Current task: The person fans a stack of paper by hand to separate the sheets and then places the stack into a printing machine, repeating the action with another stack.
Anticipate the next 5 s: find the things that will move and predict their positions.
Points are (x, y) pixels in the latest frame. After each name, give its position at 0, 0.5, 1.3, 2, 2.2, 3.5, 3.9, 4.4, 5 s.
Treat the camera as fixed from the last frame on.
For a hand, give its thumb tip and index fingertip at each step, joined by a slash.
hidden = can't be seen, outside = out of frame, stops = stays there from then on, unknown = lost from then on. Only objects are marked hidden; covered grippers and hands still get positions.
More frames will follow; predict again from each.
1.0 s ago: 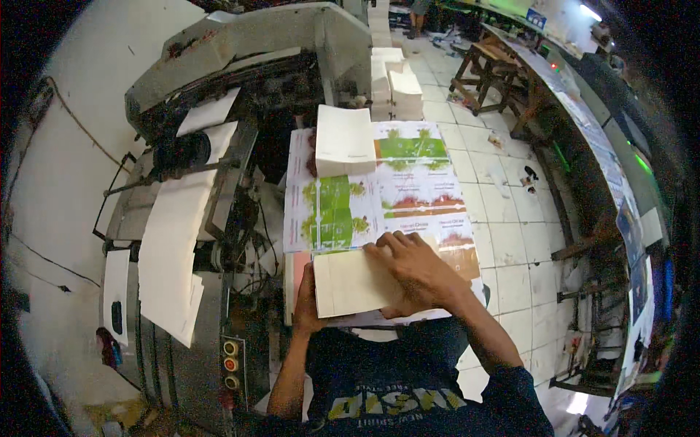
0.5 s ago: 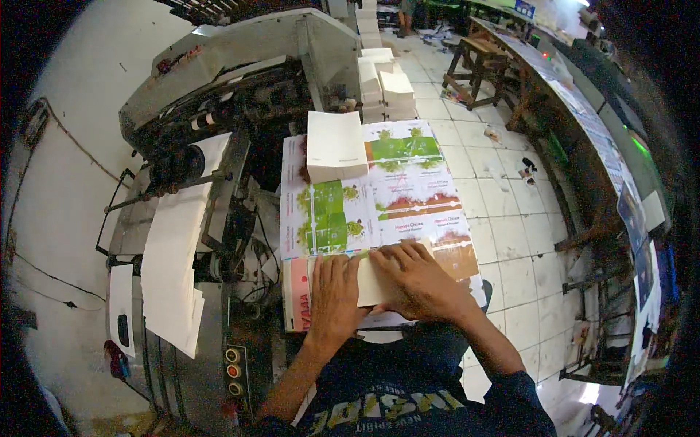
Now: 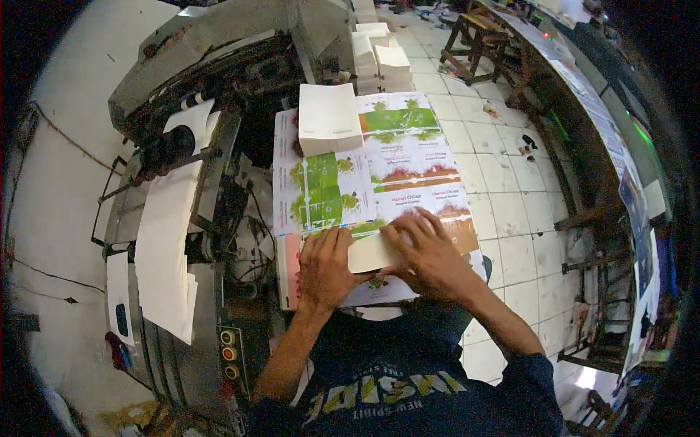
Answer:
stack of cream paper sheets: (370, 252) (383, 249) (373, 253) (363, 256) (364, 257) (377, 229) (354, 121) (336, 105) (332, 105)
left hand: (374, 264)/(348, 238) (374, 264)/(347, 236) (350, 268)/(320, 250) (345, 275)/(320, 251) (328, 279)/(276, 243) (346, 266)/(332, 243) (329, 125)/(325, 134) (313, 106)/(307, 120) (312, 115)/(306, 121)
right hand: (390, 263)/(384, 227) (414, 261)/(413, 219) (425, 267)/(433, 240) (379, 258)/(357, 228) (387, 278)/(381, 237) (406, 261)/(412, 223) (377, 119)/(379, 125) (350, 97)/(358, 108) (341, 101)/(355, 109)

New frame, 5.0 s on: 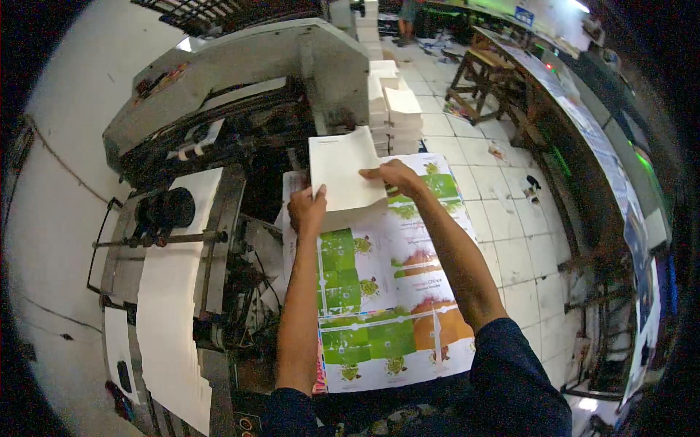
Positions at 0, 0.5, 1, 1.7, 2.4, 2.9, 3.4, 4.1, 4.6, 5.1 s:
left hand: (323, 182)/(315, 188) (319, 176)/(312, 183) (352, 318)/(351, 315) outside outside (335, 411)/(329, 413) (350, 403)/(339, 408) (351, 402)/(343, 399) (348, 404)/(340, 400) (347, 400)/(346, 399)
right hand: (357, 169)/(369, 174) (457, 219)/(480, 223) (458, 221)/(468, 235) (459, 221)/(467, 235) (462, 223)/(468, 235) (462, 225)/(470, 236) (462, 225)/(469, 237) (467, 211)/(464, 230) (471, 208)/(463, 226) (464, 211)/(461, 229)

